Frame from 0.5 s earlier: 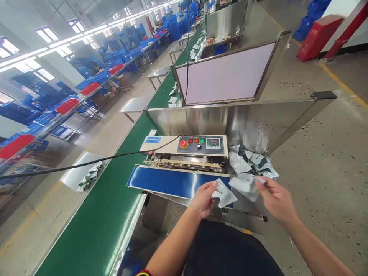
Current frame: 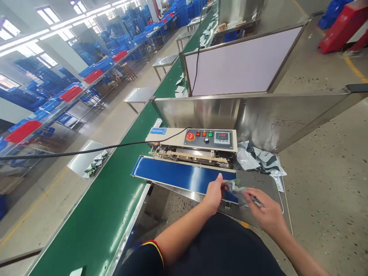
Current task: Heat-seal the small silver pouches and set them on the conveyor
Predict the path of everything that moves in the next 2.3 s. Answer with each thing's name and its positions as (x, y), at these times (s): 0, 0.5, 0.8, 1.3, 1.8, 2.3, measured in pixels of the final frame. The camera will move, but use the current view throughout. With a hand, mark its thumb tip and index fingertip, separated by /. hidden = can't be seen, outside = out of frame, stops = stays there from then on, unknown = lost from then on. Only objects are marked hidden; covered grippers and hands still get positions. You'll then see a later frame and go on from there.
small silver pouch: (231, 186) (242, 188) (237, 178) (206, 173) (179, 167) (179, 167)
small silver pouch: (247, 198) (261, 212) (256, 201) (237, 197) (231, 183) (234, 179)
left hand: (224, 175)/(232, 184) (234, 178)/(235, 187) (230, 169)/(225, 179) (208, 175)/(206, 170) (224, 177)/(226, 183) (228, 168)/(226, 178)
right hand: (243, 193)/(240, 194) (252, 186)/(255, 191) (246, 175)/(249, 179) (228, 172)/(230, 174) (236, 183)/(238, 184) (239, 175)/(243, 178)

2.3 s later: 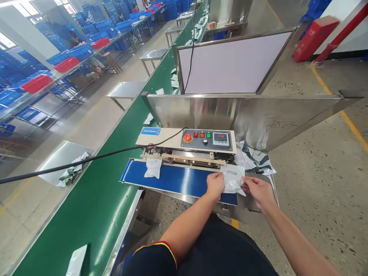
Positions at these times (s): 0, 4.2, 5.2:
small silver pouch: hidden (239, 192) (192, 174)
left hand: (226, 169)/(225, 179) (228, 185)/(228, 194) (198, 177)/(200, 176)
right hand: (238, 177)/(241, 179) (247, 189)/(245, 192) (242, 141)/(242, 146)

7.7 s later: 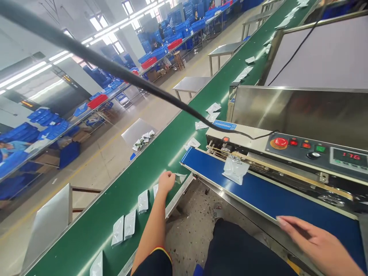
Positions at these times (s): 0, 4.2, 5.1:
small silver pouch: hidden (182, 171) (352, 223)
left hand: (173, 175)/(174, 180) (173, 165)/(173, 168) (326, 206)/(330, 215)

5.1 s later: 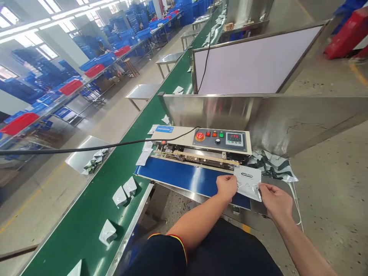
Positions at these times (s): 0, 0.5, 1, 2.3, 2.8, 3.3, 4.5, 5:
small silver pouch: (248, 182) (217, 176) (217, 176) hidden hidden hidden hidden hidden
small silver pouch: (130, 187) (130, 187) (123, 189) (228, 178) (228, 178) (228, 178) hidden hidden
small silver pouch: hidden hidden hidden (123, 200) (135, 167) (135, 172) (228, 178) (206, 173)
small silver pouch: hidden hidden hidden hidden hidden hidden (113, 205) (138, 168)
left hand: (235, 177)/(237, 183) (149, 186)/(145, 180) (125, 189)/(126, 191) (195, 168)/(196, 168) (139, 174)/(139, 170) (128, 169)/(132, 168) (199, 166)/(199, 168) (143, 175)/(142, 170)

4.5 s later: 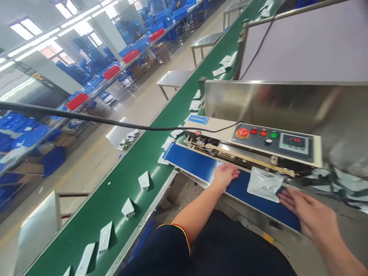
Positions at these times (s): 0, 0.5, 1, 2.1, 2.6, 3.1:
small silver pouch: (265, 184) (234, 171) (234, 171) hidden hidden hidden
small silver pouch: (144, 181) (164, 152) hidden (279, 188) (244, 175) (244, 175)
small silver pouch: hidden hidden hidden (145, 184) (145, 184) (154, 153)
left hand: (231, 164)/(230, 165) (167, 160)/(166, 155) unknown

